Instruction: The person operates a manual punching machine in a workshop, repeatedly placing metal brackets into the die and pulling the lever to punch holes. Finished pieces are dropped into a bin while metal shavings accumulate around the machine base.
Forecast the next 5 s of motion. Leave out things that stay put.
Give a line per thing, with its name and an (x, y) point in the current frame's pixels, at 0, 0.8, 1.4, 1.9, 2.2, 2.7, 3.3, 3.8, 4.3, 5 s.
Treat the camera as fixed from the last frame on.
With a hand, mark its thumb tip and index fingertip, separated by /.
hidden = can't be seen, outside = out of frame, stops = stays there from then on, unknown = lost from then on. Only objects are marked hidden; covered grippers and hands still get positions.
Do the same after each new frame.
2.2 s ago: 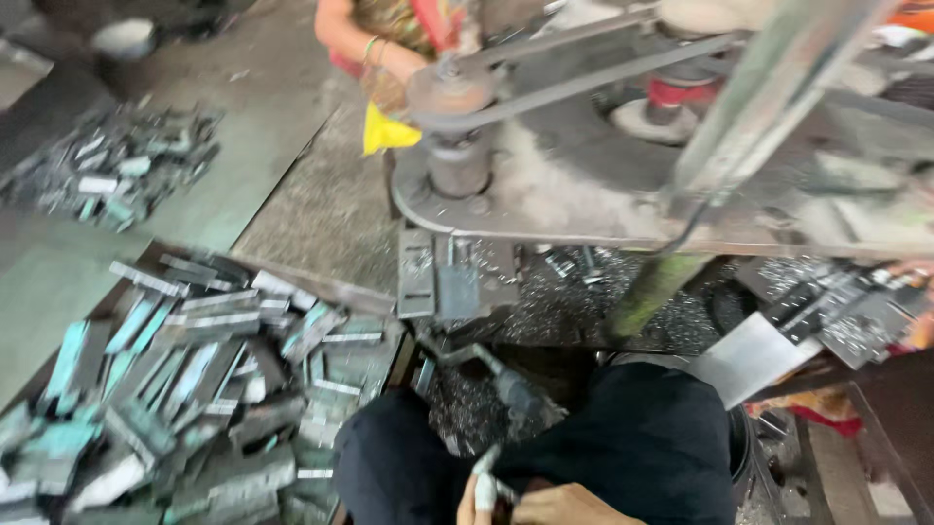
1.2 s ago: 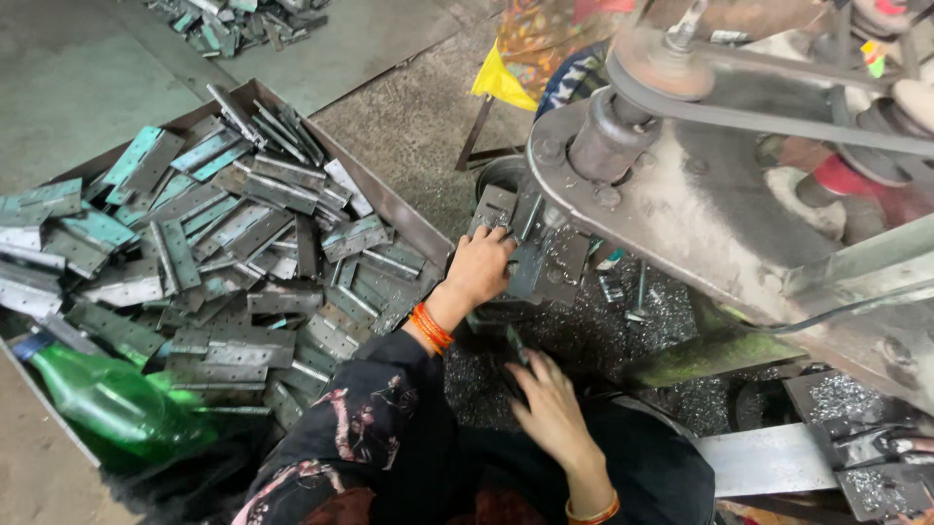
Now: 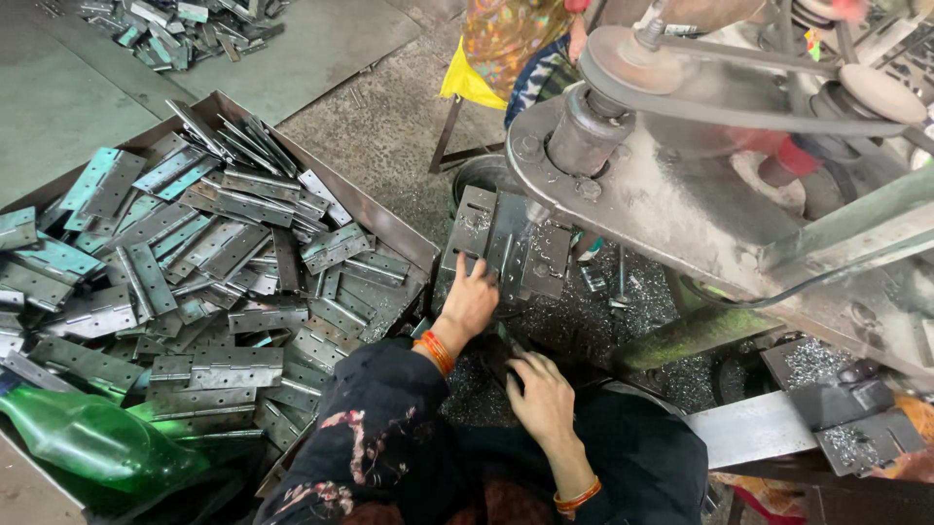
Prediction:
bent metal lever with dark grip: (514, 354) (531, 372) (531, 372) (531, 372) (531, 372) (531, 372) (516, 347) (517, 345) (513, 344) (510, 374)
steel hinge with holes: (506, 255) (493, 275) (544, 289) (536, 265) (506, 258) (506, 256) (502, 257) (505, 245) (509, 254) (522, 250)
left hand: (487, 306)/(486, 294) (487, 286)/(483, 274) (511, 278)/(516, 273) (492, 256)/(488, 241) (484, 260)/(480, 247) (484, 288)/(486, 270) (484, 287)/(487, 276) (488, 282)/(487, 274) stops
right hand: (512, 377)/(512, 364) (784, 476)/(774, 385) (574, 315)/(580, 301) (561, 296)/(561, 280) (515, 309)/(508, 288) (508, 314)/(500, 288) (506, 357)/(510, 321) (509, 355)/(525, 335) (508, 353)/(525, 342) (508, 400)/(530, 374)

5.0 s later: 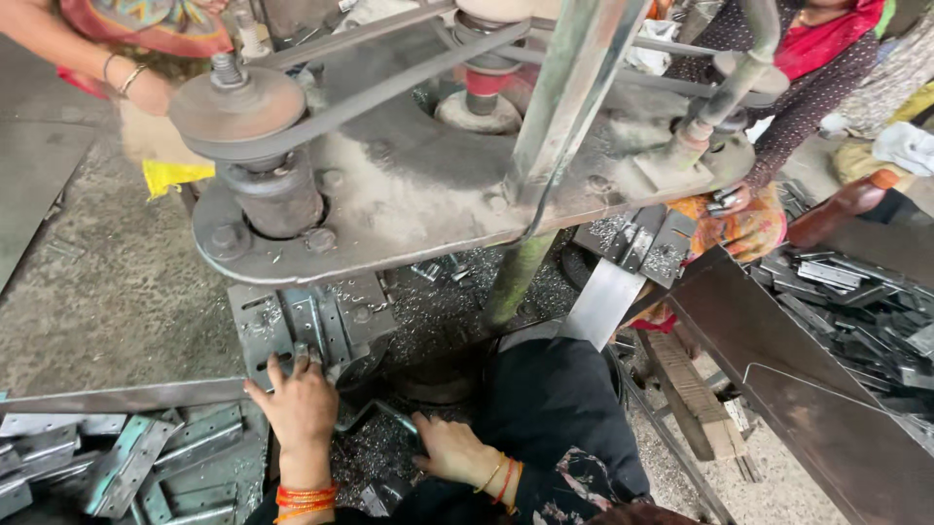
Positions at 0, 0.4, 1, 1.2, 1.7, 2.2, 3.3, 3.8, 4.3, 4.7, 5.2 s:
bent metal lever with dark grip: (407, 424) (395, 431) (379, 413) (398, 439) (383, 413) (385, 421) (400, 440) (388, 432) (393, 433) (390, 442) (391, 427)
steel hinge with holes: (317, 330) (308, 331) (300, 316) (300, 316) (300, 317) (291, 315) (292, 302) (283, 301) stops
left hand: (316, 378)/(311, 361) (314, 372)/(308, 359) (310, 358)/(305, 349) (309, 360)/(305, 351) (310, 359)/(304, 350) (311, 353)/(306, 346) (319, 352)/(303, 337) (307, 347)/(294, 335) stops
right hand: (415, 461)/(417, 418) (408, 467)/(403, 420) (392, 446)/(386, 400) (399, 462)/(395, 415) (397, 445)/(390, 399) (398, 451)/(391, 407) (398, 461)/(395, 421) (392, 454)/(382, 414) (399, 460)/(390, 412) (392, 462)/(386, 417) (401, 453)/(392, 407)

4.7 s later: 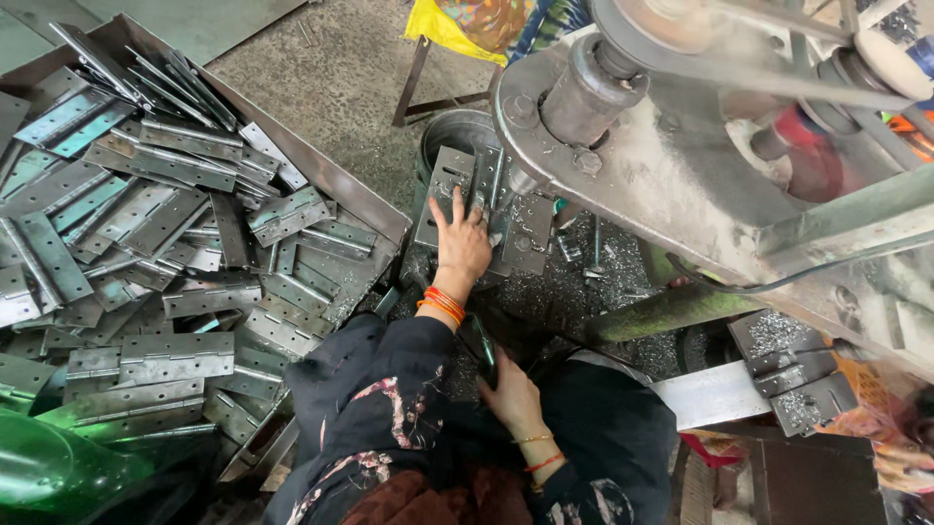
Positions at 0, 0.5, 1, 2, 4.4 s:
bent metal lever with dark grip: (486, 357) (493, 347) (482, 369) (510, 385) (521, 391)
left hand: (483, 233)/(480, 216) (482, 232)/(475, 217) (475, 241)/(469, 221) (301, 359)/(276, 340) unknown
right hand: (478, 373)/(497, 337) (489, 372)/(505, 334) (477, 390)/(496, 354) (520, 432)/(531, 385) (523, 445)/(537, 393)

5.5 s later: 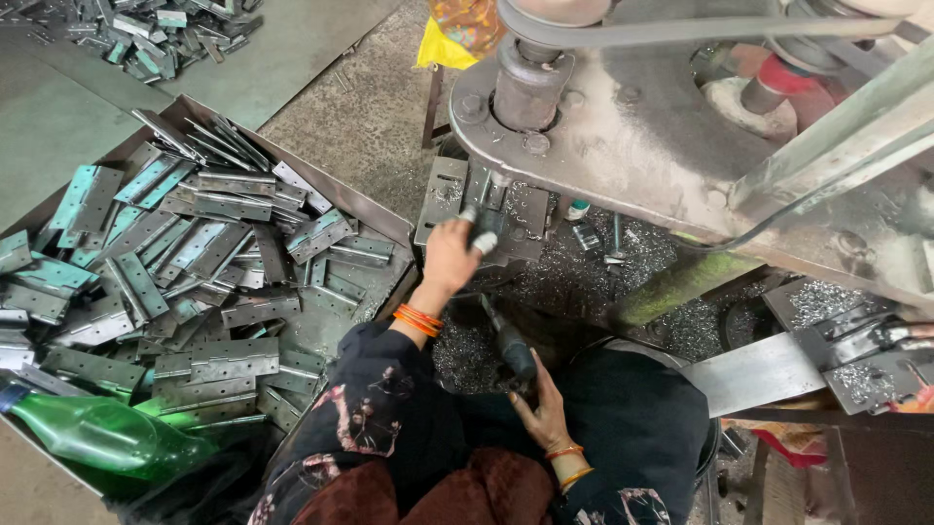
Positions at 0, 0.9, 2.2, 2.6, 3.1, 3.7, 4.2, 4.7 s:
bent metal lever with dark grip: (512, 347) (511, 339) (499, 337) (491, 339) (501, 324) (503, 325) (505, 324) (512, 334)
steel hinge with holes: (485, 207) (481, 232) (479, 198) (479, 186) (481, 178) (478, 177) (474, 221) (474, 230)
left hand: (477, 244)/(461, 216) (474, 270)/(471, 251) (475, 237)/(473, 226) (480, 223)/(478, 214) (476, 221)/(473, 210) (477, 227)/(472, 217) (467, 266)/(468, 249) (464, 241)/(462, 225)
right hand: (512, 394)/(533, 351) (538, 354)/(527, 325) (492, 363)/(510, 334) (487, 358)/(503, 324) (496, 344)/(510, 313) (495, 344)/(509, 317) (496, 339)/(511, 313) (516, 277)/(532, 252)

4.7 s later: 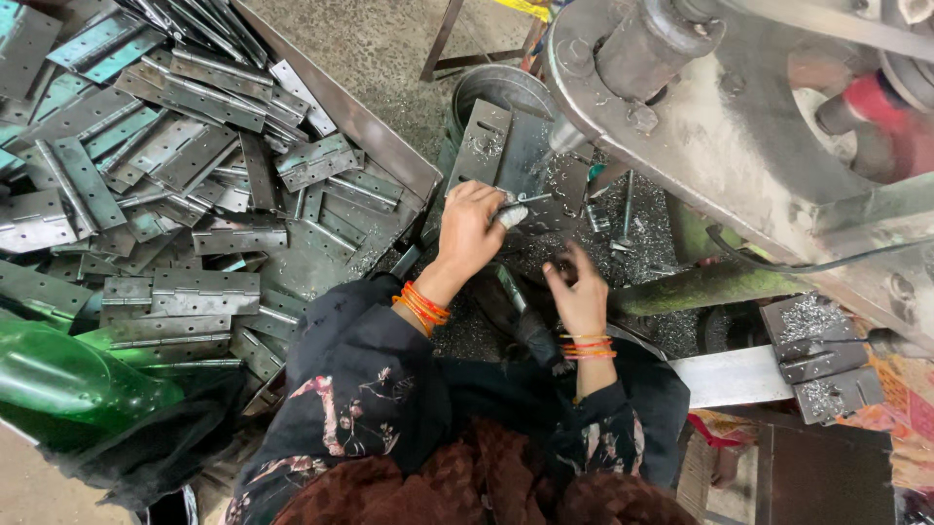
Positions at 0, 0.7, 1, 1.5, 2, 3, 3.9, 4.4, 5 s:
bent metal lever with dark grip: (530, 327) (530, 327) (527, 326) (500, 337) (501, 337) (518, 319) (513, 308) (516, 310) (516, 317)
steel hinge with holes: (525, 213) (508, 214) (513, 202) (517, 192) (521, 175) (527, 155) (525, 138) stops
steel hinge with holes: (206, 293) (206, 293) (206, 293) (206, 293) (206, 293) (206, 293) (206, 293) (216, 299) (242, 275)
left hand: (506, 221)/(507, 202) (507, 242)/(500, 209) (500, 233)/(501, 211) (500, 223)/(501, 211) (504, 216)/(500, 205) (513, 210)/(505, 193) (351, 255)/(345, 243) (245, 285)/(253, 272) (264, 281)/(278, 273)
right hand: (547, 268)/(566, 244) (515, 259)/(519, 219) (526, 285)/(540, 242) (487, 354)/(512, 323) (487, 351)/(510, 321) (507, 335)/(523, 306) (504, 325)/(516, 295) (507, 329)/(517, 298) (508, 337)/(520, 302)

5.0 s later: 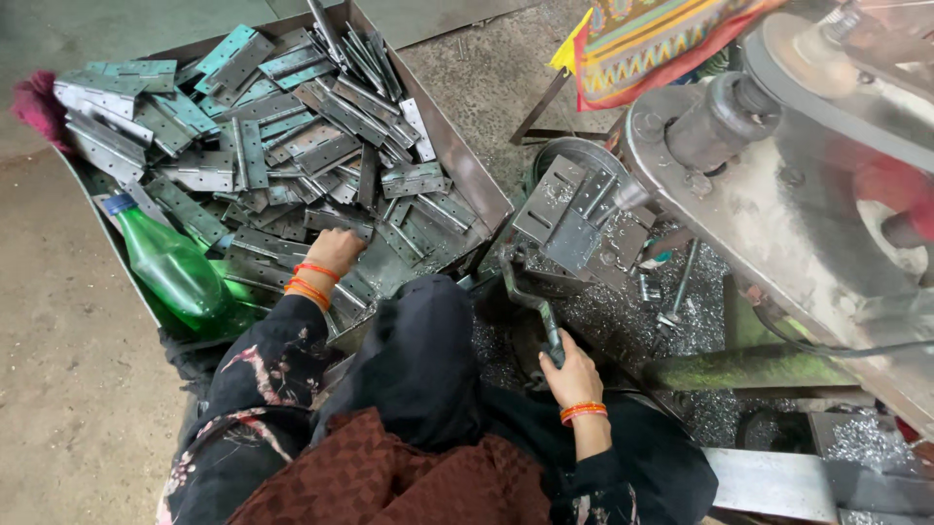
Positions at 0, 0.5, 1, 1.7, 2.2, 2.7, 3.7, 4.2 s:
bent metal lever with dark grip: (553, 340) (556, 337) (552, 335) (535, 352) (545, 341) (552, 333) (532, 349) (553, 330)
steel hinge with holes: (336, 238) (581, 246) (573, 237) (583, 217) (587, 208) (590, 201) (603, 183) (585, 211)
left hand: (349, 249)/(361, 246) (560, 244)/(580, 238) (547, 270)/(563, 261) (548, 252)/(572, 247) (570, 246)/(566, 234) (569, 237)/(567, 231) (576, 221)/(576, 209) (560, 255)/(553, 251)
right hand: (541, 352)/(561, 326) (542, 352)/(562, 325) (539, 352)/(562, 321) (521, 363)/(548, 340) (532, 356)/(556, 333) (540, 350)/(559, 328) (515, 370)/(544, 349) (539, 347)/(564, 324)

